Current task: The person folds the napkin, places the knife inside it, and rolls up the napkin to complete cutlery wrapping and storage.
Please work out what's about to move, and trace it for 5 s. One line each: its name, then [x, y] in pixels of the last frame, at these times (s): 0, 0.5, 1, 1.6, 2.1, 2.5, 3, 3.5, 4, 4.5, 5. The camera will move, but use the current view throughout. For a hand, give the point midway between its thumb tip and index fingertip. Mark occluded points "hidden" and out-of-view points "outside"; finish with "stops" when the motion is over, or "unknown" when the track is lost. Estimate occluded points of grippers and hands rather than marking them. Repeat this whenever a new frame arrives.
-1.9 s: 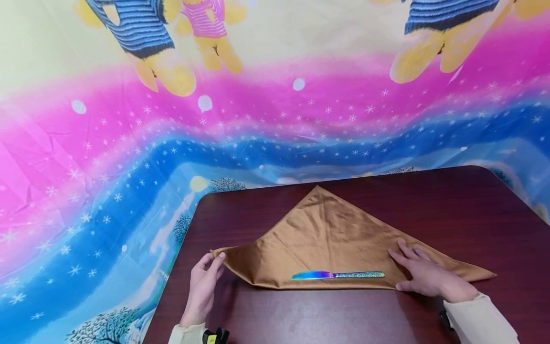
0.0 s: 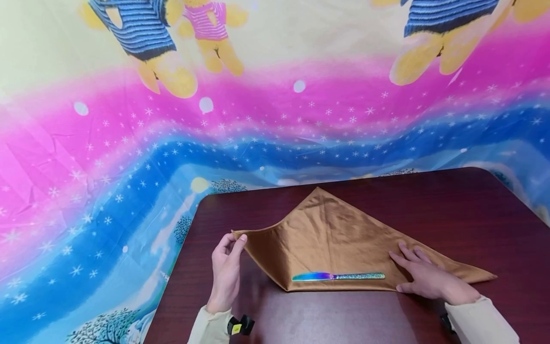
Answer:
golden-brown satin napkin: [334, 247] [336, 247] [338, 248] [341, 249] [343, 248] [345, 248] [347, 248] [348, 248] stops
left hand: [247, 238] [255, 235] [270, 235] [284, 234] [299, 237] [313, 241] [326, 247] [338, 252] [348, 255] [355, 261] [362, 267]

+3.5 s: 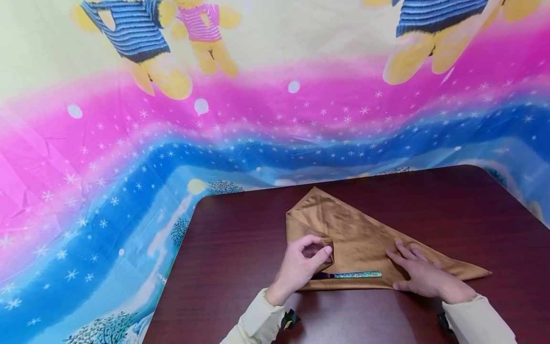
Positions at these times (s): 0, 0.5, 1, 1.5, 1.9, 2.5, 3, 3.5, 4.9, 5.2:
left hand: [334, 251] [344, 254] [351, 260] [358, 265] [360, 269] [358, 277] [332, 291] [328, 285] [298, 282] [299, 281]

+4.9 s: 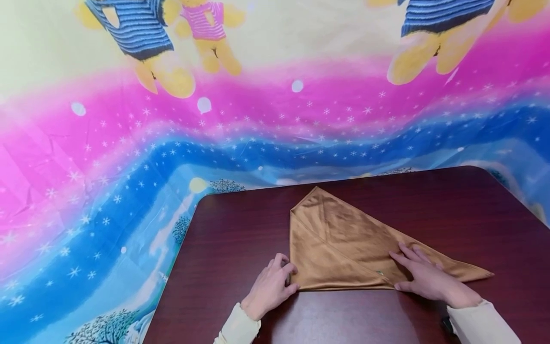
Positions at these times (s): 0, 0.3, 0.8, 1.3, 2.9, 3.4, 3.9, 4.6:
right hand: [395, 271] [395, 271] [404, 271] [444, 265] unknown

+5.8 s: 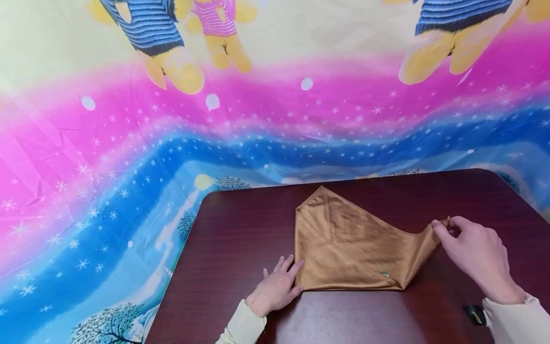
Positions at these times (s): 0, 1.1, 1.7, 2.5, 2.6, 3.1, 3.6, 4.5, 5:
golden-brown satin napkin: [350, 247] [346, 246] [344, 246] [339, 245] [339, 245] [338, 245] [337, 245] [333, 244] [334, 242]
right hand: [443, 230] [422, 223] [401, 226] [379, 227] [378, 228] [376, 230] [367, 235] [344, 246] [333, 255]

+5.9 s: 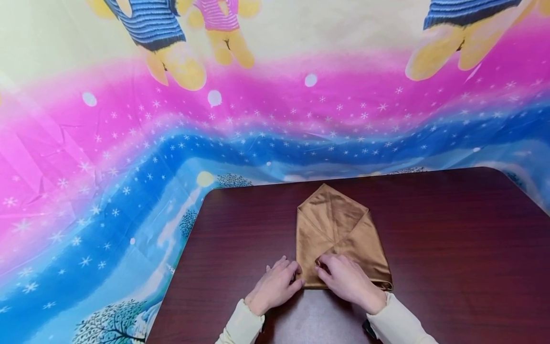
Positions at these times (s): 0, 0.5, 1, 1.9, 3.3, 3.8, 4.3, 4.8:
left hand: [303, 279] [304, 276] [305, 276] [303, 282] [317, 290] [312, 295] [310, 289] [308, 281]
right hand: [323, 271] [318, 279] [323, 284] [379, 280] [372, 281] [377, 284] [379, 291] [382, 284]

